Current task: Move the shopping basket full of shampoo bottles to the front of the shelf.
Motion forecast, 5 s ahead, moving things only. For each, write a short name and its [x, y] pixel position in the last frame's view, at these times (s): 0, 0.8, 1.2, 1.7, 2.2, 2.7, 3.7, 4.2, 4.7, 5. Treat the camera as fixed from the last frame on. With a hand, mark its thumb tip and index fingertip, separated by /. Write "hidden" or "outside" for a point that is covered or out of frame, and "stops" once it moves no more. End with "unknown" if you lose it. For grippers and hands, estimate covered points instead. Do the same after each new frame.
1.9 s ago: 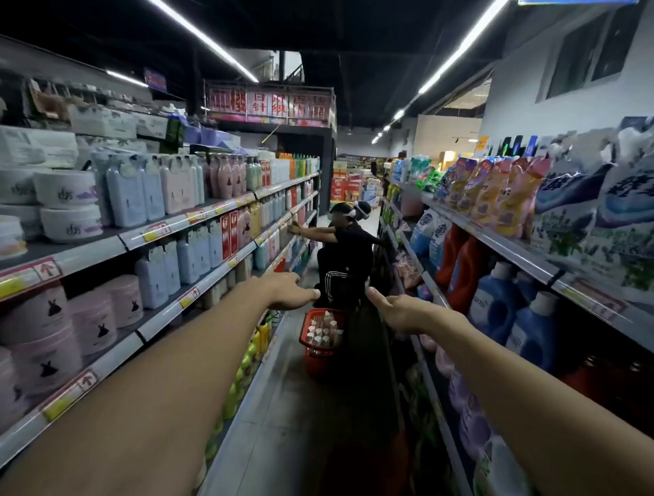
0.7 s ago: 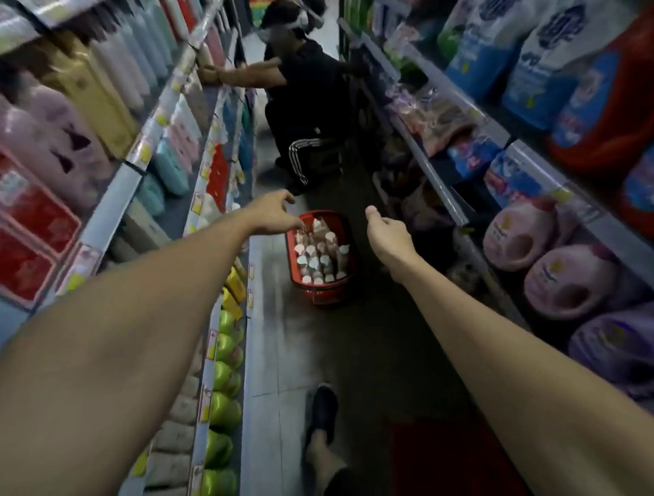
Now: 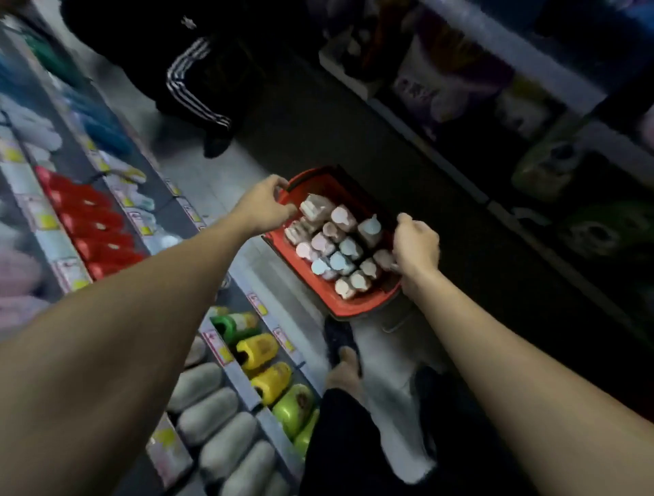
red shopping basket: [337, 243] [342, 242] [346, 253] [397, 272] [513, 343] outside outside outside outside outside
left hand: [295, 207]/[287, 187] [289, 193]/[284, 187] [289, 208]/[284, 205] [330, 210]/[325, 208] [485, 216]/[471, 199] outside outside outside outside outside
right hand: [401, 215]/[389, 224] [393, 278]/[405, 292] [406, 282]/[415, 290] [487, 317]/[503, 331] outside outside outside outside outside outside

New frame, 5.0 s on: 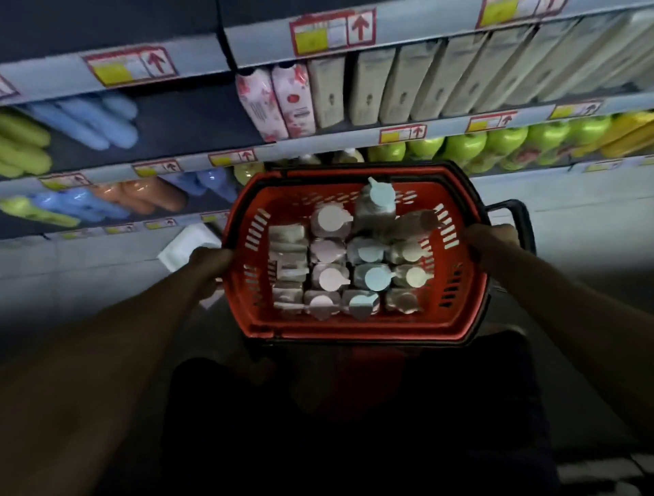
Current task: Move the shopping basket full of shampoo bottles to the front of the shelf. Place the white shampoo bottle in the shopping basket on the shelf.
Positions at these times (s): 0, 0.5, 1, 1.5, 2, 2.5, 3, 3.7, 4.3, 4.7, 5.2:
red shopping basket: [356, 256] [373, 255] [370, 265] stops
white pump shampoo bottle: [376, 205] [376, 205] [376, 205] [376, 205] [376, 205] [392, 232] [386, 242] [397, 270] [434, 274] [404, 242] outside
left hand: [243, 257]/[238, 257] [280, 256]/[280, 258] [289, 233]/[271, 220] [357, 281]/[362, 270] [382, 276]/[383, 259] [391, 241]/[391, 237] [384, 234]/[385, 207] [417, 228]/[398, 217] [419, 268]/[410, 216] [399, 226]/[385, 174] outside
right hand: [460, 238]/[467, 238] [440, 246]/[446, 248] [428, 234]/[458, 230] [395, 278]/[395, 257] [388, 246]/[397, 234] [385, 224]/[389, 207] [386, 218]/[395, 201] [377, 274]/[408, 219] [436, 243]/[428, 203] [394, 222]/[415, 162] outside

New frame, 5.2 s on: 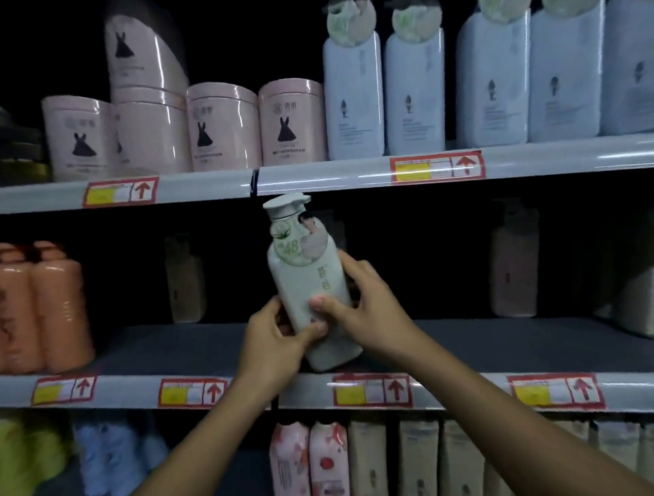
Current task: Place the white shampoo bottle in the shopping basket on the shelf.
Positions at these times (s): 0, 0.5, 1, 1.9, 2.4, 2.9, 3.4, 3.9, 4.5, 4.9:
white pump shampoo bottle: [312, 288] [336, 294] [338, 285] hidden hidden hidden hidden [329, 253] stops
white pump shampoo bottle: outside outside outside outside outside outside outside outside outside [288, 274]
left hand: [324, 329]/[309, 296] [333, 330]/[318, 299] [328, 317]/[318, 303] outside outside outside outside outside outside/[353, 461] [293, 322]/[281, 290]
right hand: [312, 299]/[321, 247] [334, 325]/[351, 315] [333, 314]/[347, 310] outside outside outside outside outside outside [302, 316]/[323, 264]

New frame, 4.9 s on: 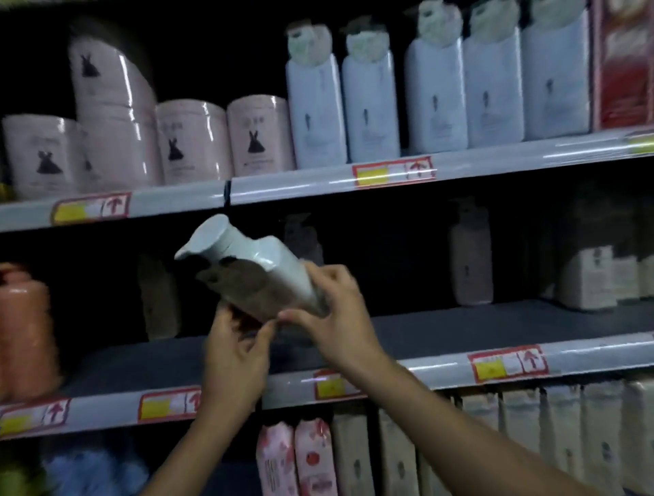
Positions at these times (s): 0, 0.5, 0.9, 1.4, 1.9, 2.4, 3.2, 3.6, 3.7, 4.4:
white pump shampoo bottle: [264, 276] [297, 296] [306, 293] stops
white pump shampoo bottle: outside outside outside outside outside outside outside outside outside [458, 408]
left hand: [272, 322]/[258, 292] [301, 322]/[280, 290] [309, 327]/[291, 307] [345, 361]/[316, 330] outside outside outside outside outside outside/[433, 439]
right hand: [280, 315]/[296, 265] [303, 315]/[317, 286] [317, 314]/[320, 291] [378, 370]/[380, 329] outside outside outside outside outside [495, 492]/[474, 394]

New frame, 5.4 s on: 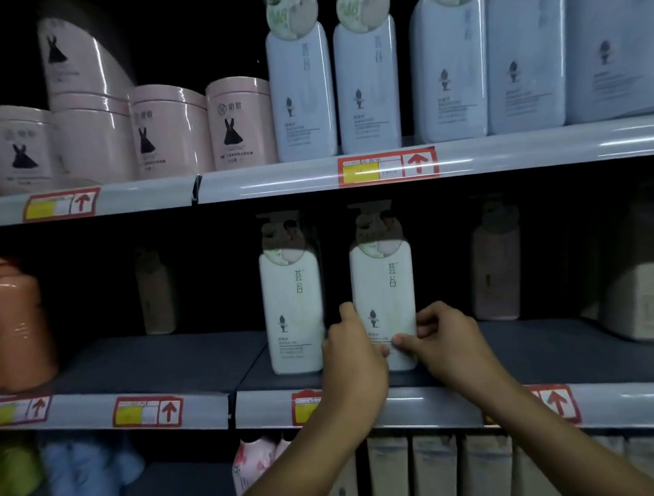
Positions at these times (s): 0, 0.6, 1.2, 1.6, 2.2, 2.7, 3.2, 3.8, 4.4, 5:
white pump shampoo bottle: [383, 297] [368, 276] [369, 284] stops
left hand: [380, 340]/[362, 314] [363, 314]/[356, 304] [415, 329]/[402, 303] outside outside outside outside outside outside outside
right hand: [392, 340]/[412, 326] [379, 314]/[398, 316] [428, 324]/[433, 324] outside outside outside outside outside outside outside

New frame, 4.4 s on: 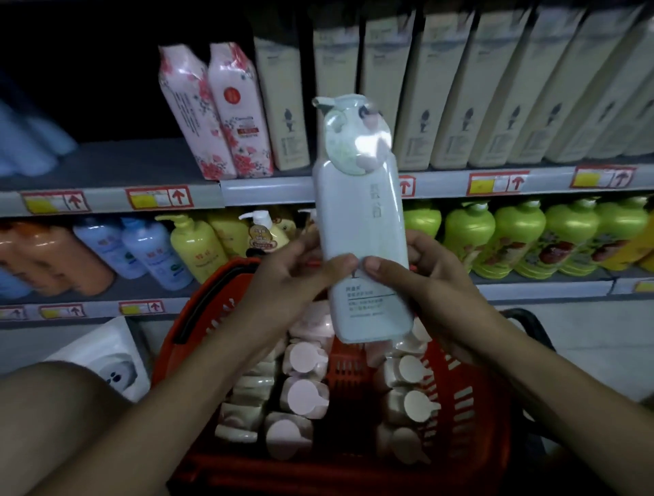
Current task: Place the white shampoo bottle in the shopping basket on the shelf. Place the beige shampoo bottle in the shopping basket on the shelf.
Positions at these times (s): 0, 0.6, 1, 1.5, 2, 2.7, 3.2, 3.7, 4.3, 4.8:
white pump shampoo bottle: [363, 233] hidden hidden outside outside hidden hidden hidden hidden hidden
beige pump shampoo bottle: [401, 340] [401, 340] [401, 340] [401, 340] [401, 340] [401, 340] [401, 340] [401, 340] [387, 332] [375, 309]
left hand: [351, 258]/[344, 234] [388, 31]/outside outside outside outside [337, 159]/[355, 155] [352, 334]/[363, 332] [357, 376]/[358, 345] [368, 370]/[368, 337] [383, 327]/[372, 290]
right hand: [373, 269]/[378, 243] [404, 29]/outside outside outside outside [401, 76]/[417, 66] [383, 338]/[374, 303] [385, 378]/[375, 355] [403, 343]/[391, 325] [366, 270]/[395, 274]

